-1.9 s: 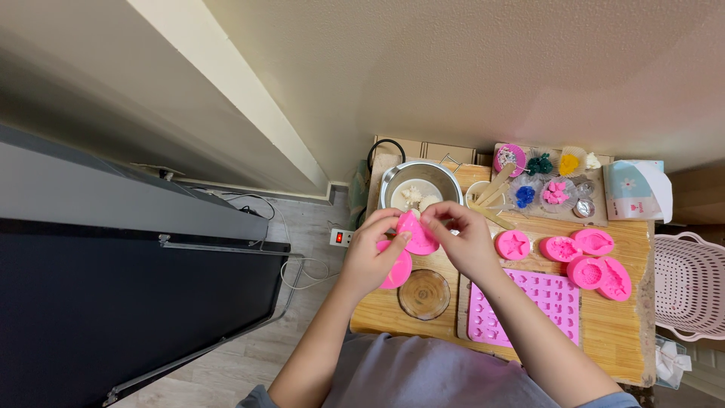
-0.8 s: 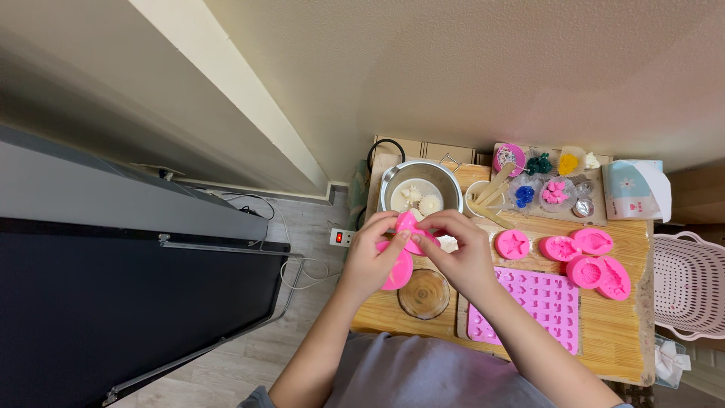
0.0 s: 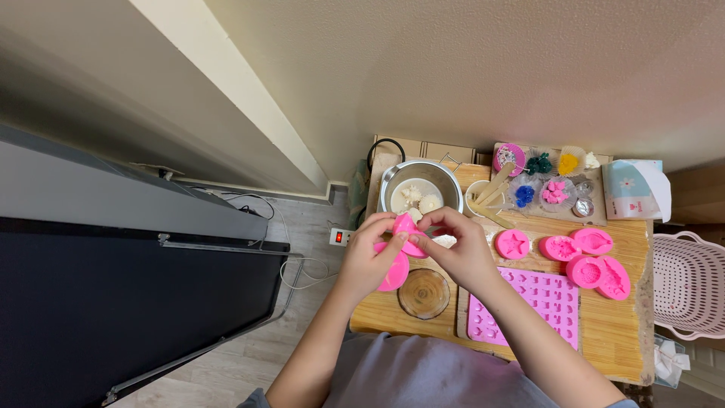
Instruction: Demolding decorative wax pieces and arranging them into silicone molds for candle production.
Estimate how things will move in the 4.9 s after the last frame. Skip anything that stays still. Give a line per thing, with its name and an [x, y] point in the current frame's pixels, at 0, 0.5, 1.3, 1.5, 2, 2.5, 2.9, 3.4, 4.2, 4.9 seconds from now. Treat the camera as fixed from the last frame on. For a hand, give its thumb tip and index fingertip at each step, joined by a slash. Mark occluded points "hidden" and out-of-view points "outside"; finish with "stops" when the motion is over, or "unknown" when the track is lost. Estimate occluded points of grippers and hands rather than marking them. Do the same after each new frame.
oval pink textured silicone mold: [409, 233] [409, 234] [410, 237] [410, 238] [413, 235] [412, 236] [408, 234] [403, 233] [395, 220] [408, 229]
round pink starfish silicone mold: [392, 269] [392, 270] [392, 271] [392, 272] [392, 273] [395, 275] [391, 271] [388, 270] [363, 261] [374, 271]
cream wax starfish: hidden hidden hidden hidden hidden hidden hidden hidden [360, 263] [371, 272]
left hand: [404, 235]/[404, 226] [405, 233]/[407, 226] [408, 237]/[408, 230] [409, 238]/[407, 230] [403, 237]/[409, 231] [408, 238]/[411, 234] [403, 234]/[403, 229] [400, 233]/[398, 228] [369, 224]/[378, 220] [383, 225]/[394, 221]
right hand: [415, 238]/[420, 228] [414, 238]/[418, 227] [415, 239]/[419, 230] [414, 241]/[417, 232] [422, 236]/[424, 230] [425, 237]/[424, 232] [422, 228]/[417, 226] [420, 226]/[414, 223] [429, 211]/[431, 206] [460, 191]/[439, 204]

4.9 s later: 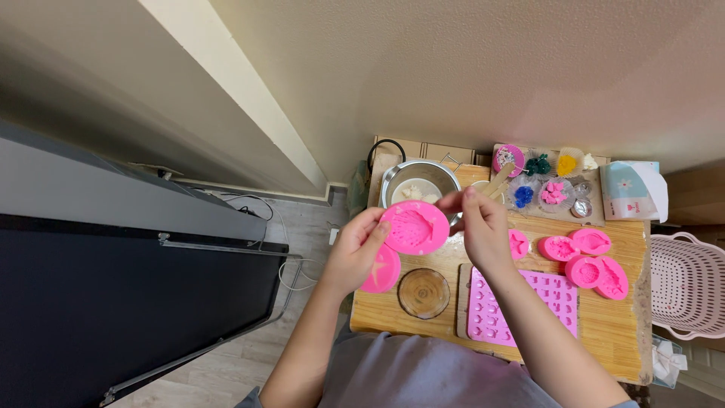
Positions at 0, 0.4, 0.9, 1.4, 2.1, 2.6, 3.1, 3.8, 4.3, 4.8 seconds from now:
oval pink textured silicone mold: [413, 228] [433, 226] [455, 248] [473, 263] [438, 245] [411, 230] [435, 234] [443, 241] [431, 238] [428, 237]
round pink starfish silicone mold: [379, 270] [399, 275] [421, 293] [448, 310] [416, 292] [380, 271] [395, 266] [411, 284] [406, 281] [408, 279]
cream wax starfish: [376, 271] [395, 280] [417, 297] [445, 313] [414, 300] hidden hidden hidden hidden hidden
left hand: [388, 224]/[399, 220] [419, 244]/[425, 230] [440, 266]/[449, 251] [469, 282]/[472, 265] [439, 264]/[442, 254] [403, 244]/[405, 236] [413, 238]/[414, 233] [422, 244]/[436, 235] [420, 245]/[426, 240] [422, 244]/[423, 242]
right hand: [465, 191]/[443, 204] [454, 215]/[440, 216] [482, 234]/[462, 245] [501, 274]/[494, 263] [455, 252]/[452, 242] [421, 221]/[423, 188] [428, 223]/[423, 219] [448, 235]/[451, 227] [439, 242]/[439, 227] [437, 236]/[436, 225]

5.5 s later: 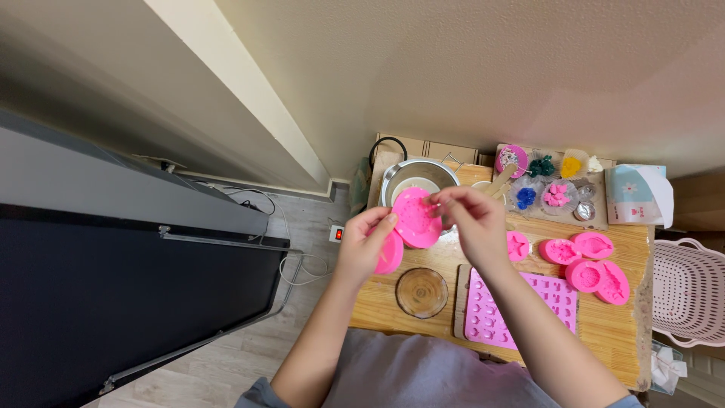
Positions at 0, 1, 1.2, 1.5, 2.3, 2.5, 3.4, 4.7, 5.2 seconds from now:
oval pink textured silicone mold: [416, 218] [403, 212] [400, 209] [401, 204] [403, 208] [402, 210] [395, 203] [396, 198] [403, 207]
round pink starfish silicone mold: [387, 253] [387, 245] [387, 243] [386, 239] [391, 249] [391, 251] [377, 241] [374, 236] [378, 241]
left hand: [393, 218]/[399, 216] [398, 218]/[389, 213] [398, 215]/[388, 211] [398, 214]/[387, 208] [399, 217]/[391, 212] [396, 218]/[389, 213] [383, 209]/[375, 206] [378, 206]/[379, 200] [383, 210]/[385, 207]
right hand: [447, 197]/[437, 198] [422, 207]/[418, 197] [426, 205]/[423, 195] [411, 216]/[411, 218] [414, 221]/[410, 224] [413, 220]/[412, 224] [416, 208]/[415, 207] [425, 204]/[418, 200] [419, 202]/[417, 191]

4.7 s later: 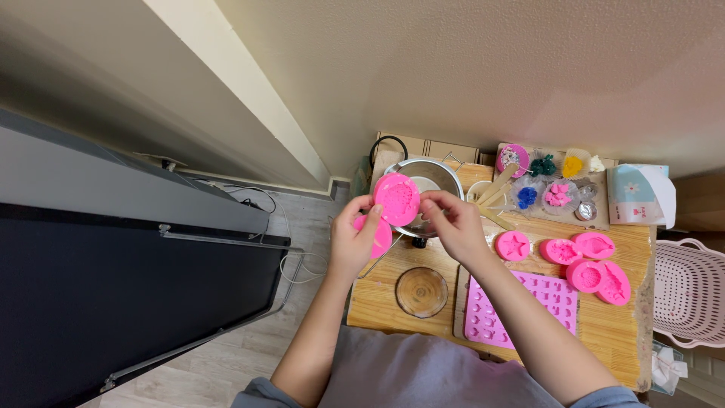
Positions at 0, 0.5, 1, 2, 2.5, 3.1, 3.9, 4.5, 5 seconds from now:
oval pink textured silicone mold: [397, 199] [404, 208] [408, 215] [403, 216] [402, 215] [411, 226] [413, 227] [402, 220] [402, 221]
round pink starfish silicone mold: [375, 237] [379, 242] [382, 247] [377, 247] [378, 246] [382, 251] [383, 242] [372, 241] [371, 244]
left hand: [379, 207]/[379, 202] [383, 211]/[386, 208] [390, 215]/[391, 214] [387, 216]/[387, 216] [386, 216]/[385, 217] [394, 221]/[393, 221] [398, 215]/[397, 215] [385, 214]/[387, 216] [383, 216]/[387, 218]
right hand: [426, 205]/[419, 201] [420, 203]/[418, 192] [423, 197]/[422, 201] [418, 197]/[416, 207] [423, 190]/[418, 194] [404, 207]/[405, 202] [416, 206]/[413, 197] [426, 193]/[431, 197] [422, 205]/[424, 203]

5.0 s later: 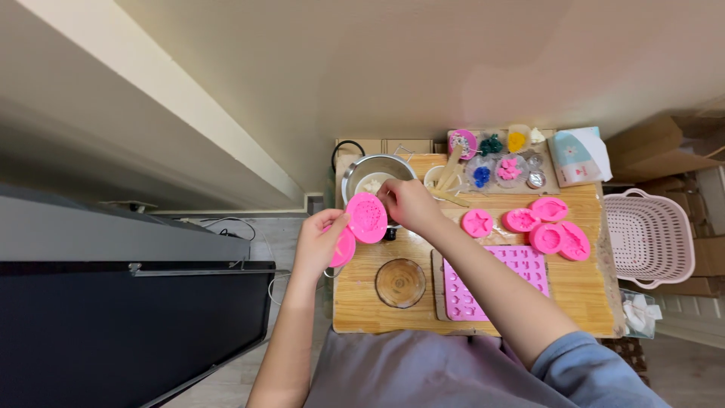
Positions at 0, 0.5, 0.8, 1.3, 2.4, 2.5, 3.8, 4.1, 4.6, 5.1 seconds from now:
oval pink textured silicone mold: [366, 218] [454, 227] [500, 224] [446, 220] [464, 215] stops
round pink starfish silicone mold: [341, 246] [415, 254] [444, 265] [453, 286] [428, 240] [424, 235] [409, 218] [409, 213] [404, 207] [399, 206]
cream wax starfish: hidden hidden hidden [451, 285] [428, 240] [424, 235] [409, 218] [409, 213] [403, 205] [398, 204]
left hand: [347, 217]/[352, 218] [425, 227]/[426, 226] [448, 246]/[449, 243] [467, 288]/[450, 260] [410, 236]/[414, 232] [404, 231]/[411, 229] [395, 203]/[404, 205] [389, 201]/[398, 204] [380, 198]/[395, 198] [375, 201]/[389, 200]
right hand: [382, 199]/[384, 197] [455, 215]/[445, 211] [500, 215]/[495, 211] [444, 213]/[446, 211] [445, 229]/[431, 233] [440, 224]/[425, 228] [430, 202]/[417, 212] [431, 200]/[420, 213] [427, 192]/[411, 208] [419, 190]/[413, 187]

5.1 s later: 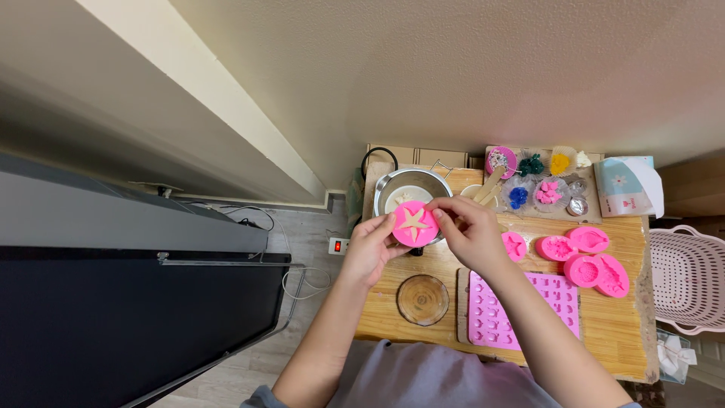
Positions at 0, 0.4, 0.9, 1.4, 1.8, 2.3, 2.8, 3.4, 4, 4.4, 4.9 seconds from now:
round pink starfish silicone mold: [415, 224] [411, 222] [410, 225] [405, 227] [393, 224] [380, 220] [402, 223] [404, 226] [402, 224] stops
cream wax starfish: [413, 222] [411, 221] [412, 223] [417, 221] [420, 205] [415, 215] hidden hidden hidden hidden hidden
left hand: [390, 216]/[404, 216] [391, 216]/[404, 215] [396, 218]/[408, 217] [389, 219]/[399, 219] [373, 218]/[384, 218] [359, 216]/[371, 215] [382, 220]/[393, 219] [386, 222]/[397, 221] [386, 222]/[395, 220] [385, 222]/[394, 219] [380, 219]/[392, 218]
right hand: [436, 212]/[431, 208] [420, 219]/[426, 214] [418, 223]/[422, 225] [424, 219]/[425, 225] [425, 205]/[429, 208] [417, 210]/[420, 200] [403, 248]/[408, 220] [406, 250]/[411, 226] [410, 241]/[414, 227] [408, 241]/[409, 223] [407, 240]/[407, 222]

